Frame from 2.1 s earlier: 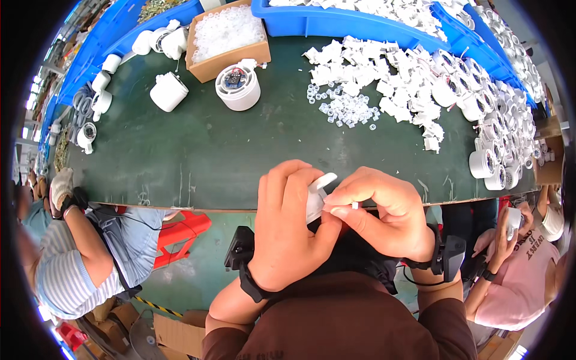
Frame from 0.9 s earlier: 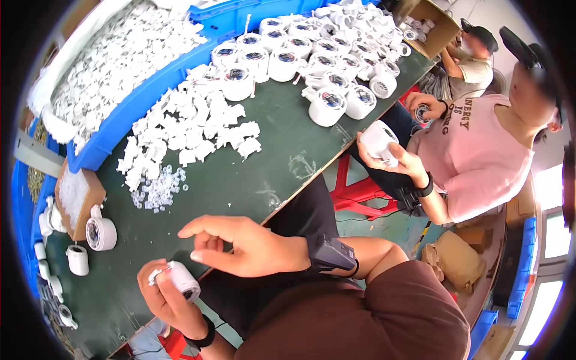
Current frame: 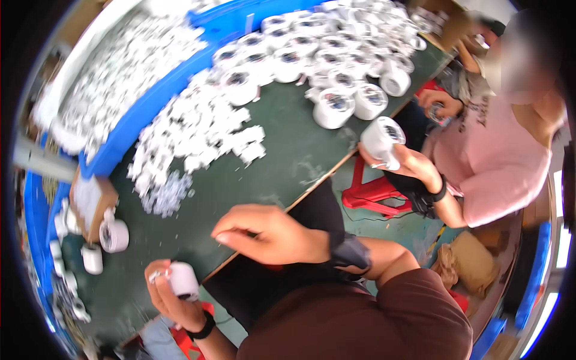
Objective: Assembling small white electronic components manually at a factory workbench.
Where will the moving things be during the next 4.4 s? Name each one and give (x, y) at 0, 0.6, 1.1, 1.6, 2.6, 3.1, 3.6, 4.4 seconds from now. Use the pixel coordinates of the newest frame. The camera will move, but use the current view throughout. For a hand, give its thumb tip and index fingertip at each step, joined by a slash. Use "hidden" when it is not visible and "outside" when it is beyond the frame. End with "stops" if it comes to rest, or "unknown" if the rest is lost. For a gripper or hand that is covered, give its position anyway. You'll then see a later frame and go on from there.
white cylindrical camera housing: (183, 281) (212, 276) (225, 286) (225, 287) (208, 259) (209, 268) (213, 252) (212, 259)
small white plastic bracket cover: (253, 153) (252, 156) (186, 264) (194, 265) (179, 265) (179, 270) (184, 257) (185, 265)
left hand: (157, 278)/(167, 273) (180, 280)/(185, 272) (198, 281)/(203, 272) (206, 282)/(205, 274) (187, 273)/(174, 250) (197, 269)/(179, 256) (200, 259)/(187, 251) (203, 259)/(186, 257)
right hand: (227, 240)/(221, 235) (259, 164)/(257, 146) (207, 267)/(187, 251) (212, 262)/(187, 254) (203, 270)/(181, 249) (205, 265)/(186, 252) (209, 188)/(206, 182) (198, 254)/(191, 251)

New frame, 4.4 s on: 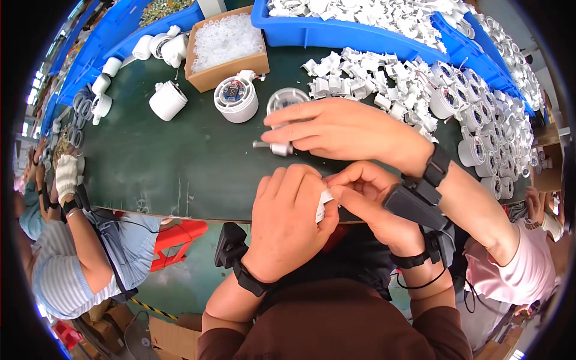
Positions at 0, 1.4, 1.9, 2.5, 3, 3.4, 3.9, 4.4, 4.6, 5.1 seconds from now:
white cylindrical camera housing: (321, 205) (130, 134) stops
white cylindrical camera housing: (287, 110) (289, 115) (239, 138) (153, 98) stops
white cylindrical camera housing: hidden (478, 157) (478, 157) (481, 152) (405, 197) (346, 202) (349, 212) (363, 213) (362, 213) (357, 222)
small white plastic bracket cover: hidden hidden hidden hidden (435, 145) (435, 145) (435, 145) (435, 145) (431, 143) (361, 195)
left hand: (327, 201)/(323, 188) (269, 138)/(261, 123) (249, 148)/(220, 121) (205, 139)/(177, 108) (355, 218)/(354, 178) (334, 209)/(335, 181) (327, 201)/(332, 193) (333, 204)/(332, 197) (331, 204)/(329, 196) (333, 201)/(342, 202)
right hand: (335, 194)/(330, 186) (326, 214)/(317, 209) (333, 215)/(325, 211) (463, 156)/(485, 145) (366, 218)/(405, 185) (347, 213)/(350, 181) (345, 201)/(345, 193) (422, 161)/(428, 146) (426, 150)/(433, 132) (363, 208)/(356, 177)

